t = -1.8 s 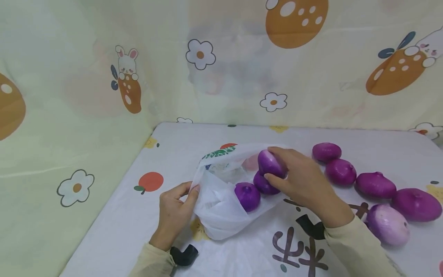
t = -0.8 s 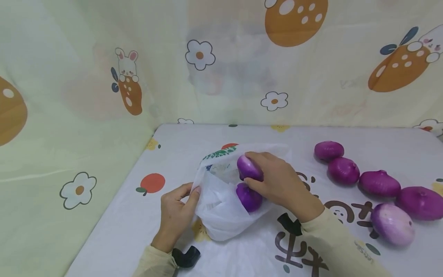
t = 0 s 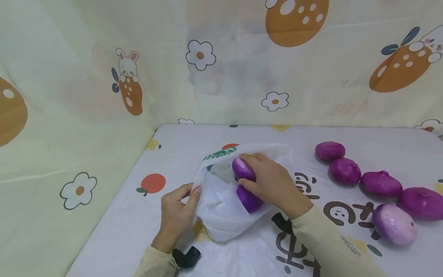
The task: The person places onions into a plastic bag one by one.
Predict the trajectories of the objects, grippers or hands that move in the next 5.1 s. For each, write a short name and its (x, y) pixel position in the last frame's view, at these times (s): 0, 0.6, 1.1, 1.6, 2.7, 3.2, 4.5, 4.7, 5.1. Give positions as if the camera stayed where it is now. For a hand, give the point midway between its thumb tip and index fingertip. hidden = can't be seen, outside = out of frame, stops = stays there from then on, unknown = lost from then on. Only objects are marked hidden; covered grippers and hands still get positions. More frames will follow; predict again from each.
large pale purple and white onion: (395, 224) (395, 224) (395, 224) (395, 224) (395, 224) (395, 224) (392, 218) (391, 216) (389, 215)
right hand: (247, 168) (244, 169) (244, 170) (245, 172) (327, 185) (373, 200) (383, 206) stops

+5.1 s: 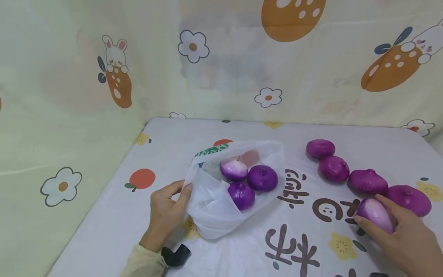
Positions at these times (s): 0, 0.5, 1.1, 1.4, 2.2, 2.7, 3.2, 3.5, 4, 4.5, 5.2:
large pale purple and white onion: (374, 215) (374, 213) (375, 213) (372, 211) (369, 197) (356, 183) (333, 169) (320, 165) (298, 157) (280, 152) (269, 154)
right hand: (369, 203) (367, 200) (367, 198) (366, 197) (367, 193) (354, 180) (333, 169) (318, 163) (296, 157) (279, 150) (269, 153)

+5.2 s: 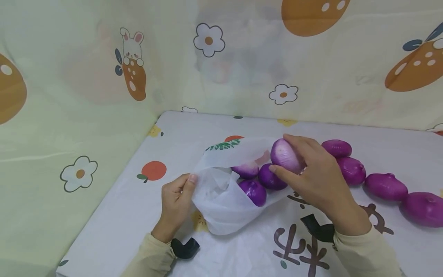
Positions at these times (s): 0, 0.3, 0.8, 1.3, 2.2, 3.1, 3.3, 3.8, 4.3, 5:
large pale purple and white onion: (286, 156) (283, 157) (273, 165) (262, 173) (250, 177) (248, 179) (249, 178) (243, 177) (240, 176) (237, 176)
left hand: (206, 176) (205, 177) (205, 178) (206, 179) (210, 177) (241, 198) (234, 199) (223, 195) (225, 202) (206, 192)
right hand: (283, 152) (280, 154) (271, 160) (260, 169) (248, 174) (248, 176) (247, 176) (242, 174) (240, 173) (236, 174)

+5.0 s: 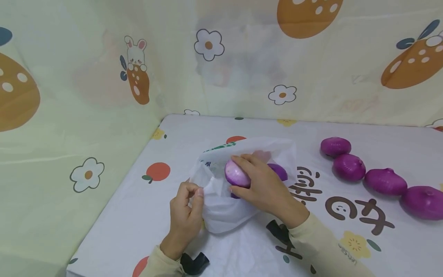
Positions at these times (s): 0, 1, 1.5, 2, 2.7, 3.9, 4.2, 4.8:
large pale purple and white onion: (238, 174) (226, 178) stops
large magenta onion: (424, 202) (424, 202) (424, 202) (424, 202) (424, 202) (422, 199) (422, 201) (436, 198)
left hand: (208, 190) (208, 186) (218, 188) (215, 189) stops
right hand: (238, 172) (241, 174) (262, 170) (340, 166) (418, 178) (419, 193) (421, 195) (438, 189)

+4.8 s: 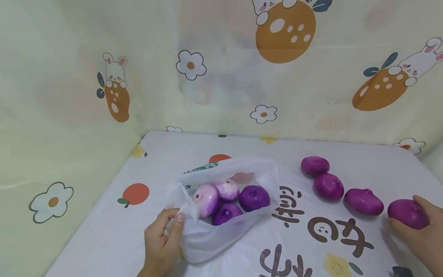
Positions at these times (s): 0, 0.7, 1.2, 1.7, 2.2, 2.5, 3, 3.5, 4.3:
large magenta onion: (408, 215) (404, 209) (394, 205) (375, 194) (343, 184) (320, 177) (279, 175) (254, 181) (238, 192)
right hand: (408, 205) (405, 198) (394, 190) (373, 182) (340, 175) (318, 173) (278, 170) (254, 174) (239, 188)

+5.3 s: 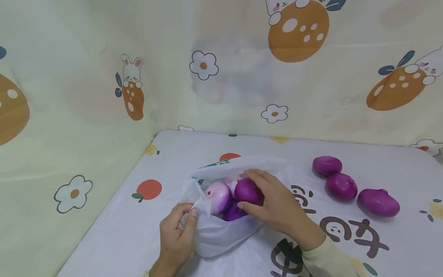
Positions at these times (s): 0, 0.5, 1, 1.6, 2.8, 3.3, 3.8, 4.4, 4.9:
magenta onion with pointed tip: (378, 202) (378, 202) (378, 202) (381, 203) (381, 198) (381, 195) (377, 192) (370, 190) (352, 188)
right hand: (248, 186) (290, 180) (362, 181) (372, 189) (378, 189) (378, 186) (375, 185) (366, 181) (349, 177)

